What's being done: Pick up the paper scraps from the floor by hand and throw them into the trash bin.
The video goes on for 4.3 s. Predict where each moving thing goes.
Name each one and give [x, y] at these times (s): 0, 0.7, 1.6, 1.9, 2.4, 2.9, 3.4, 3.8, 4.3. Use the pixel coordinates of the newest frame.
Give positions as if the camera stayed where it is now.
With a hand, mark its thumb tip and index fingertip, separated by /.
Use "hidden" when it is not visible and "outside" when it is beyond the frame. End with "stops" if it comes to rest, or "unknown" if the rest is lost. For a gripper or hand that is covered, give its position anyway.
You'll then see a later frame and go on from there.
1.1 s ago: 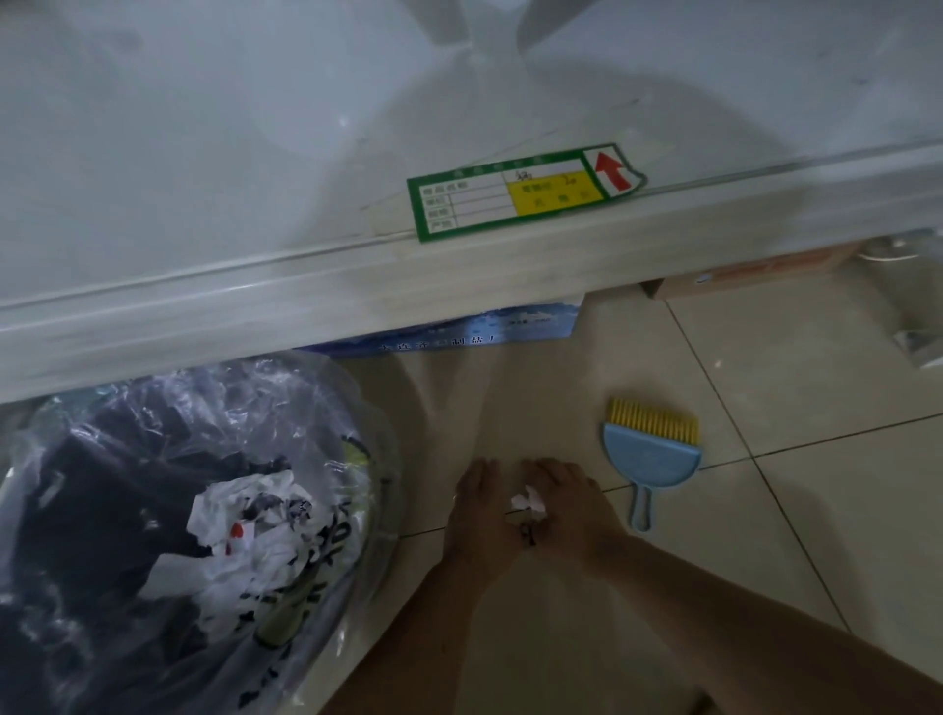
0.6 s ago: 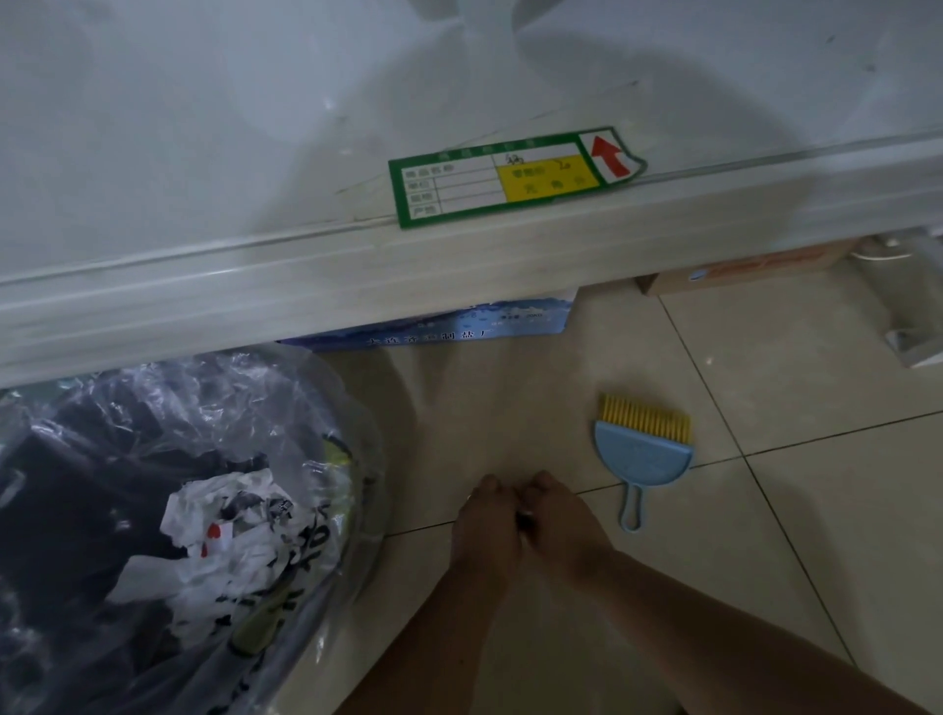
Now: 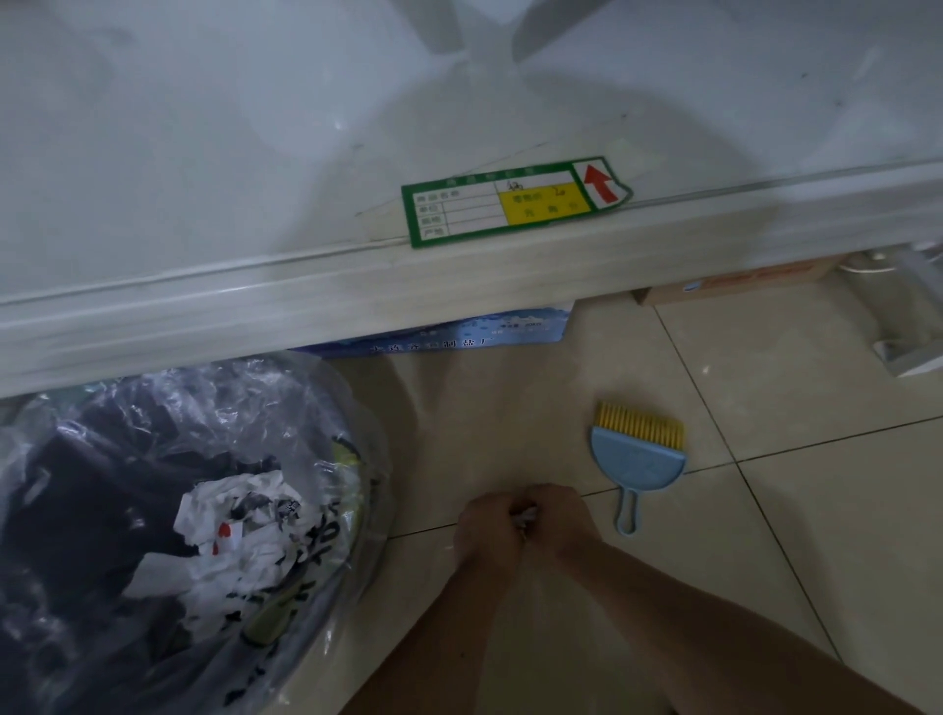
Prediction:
white paper scraps: [526, 517] [466, 465] [153, 551] hidden hidden hidden hidden hidden hidden
trash bin with plastic liner: [177, 538] [177, 538] [177, 538] [177, 538] [228, 528] [143, 568] [8, 658] outside outside
left hand: [521, 513]/[518, 512] [431, 477]/[456, 479] [116, 545]/[147, 470] [113, 564]/[97, 466] [30, 678]/outside outside outside outside outside
right hand: [517, 518]/[515, 523] [472, 464]/[479, 485] [161, 544]/[144, 476] [186, 518]/[219, 461] [296, 546]/[329, 425] [113, 639]/[160, 500] outside outside outside

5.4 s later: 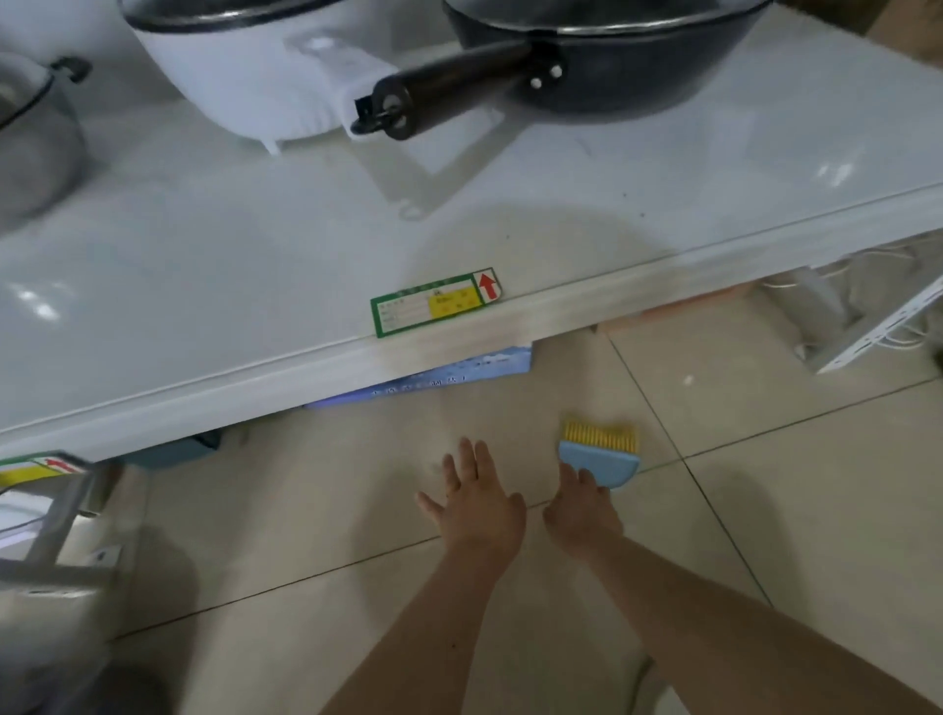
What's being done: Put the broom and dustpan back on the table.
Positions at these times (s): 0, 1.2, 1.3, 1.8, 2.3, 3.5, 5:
blue hand broom with yellow bristles: [598, 456] [512, 523] [492, 505] [281, 478] outside hidden hidden
left hand: [514, 488]/[475, 437] [452, 515]/[422, 468] [442, 512]/[410, 464] [229, 544]/[190, 485] outside unknown
right hand: [554, 500]/[563, 468] [539, 541]/[552, 513] [511, 534]/[525, 503] [244, 550]/[284, 516] outside unknown

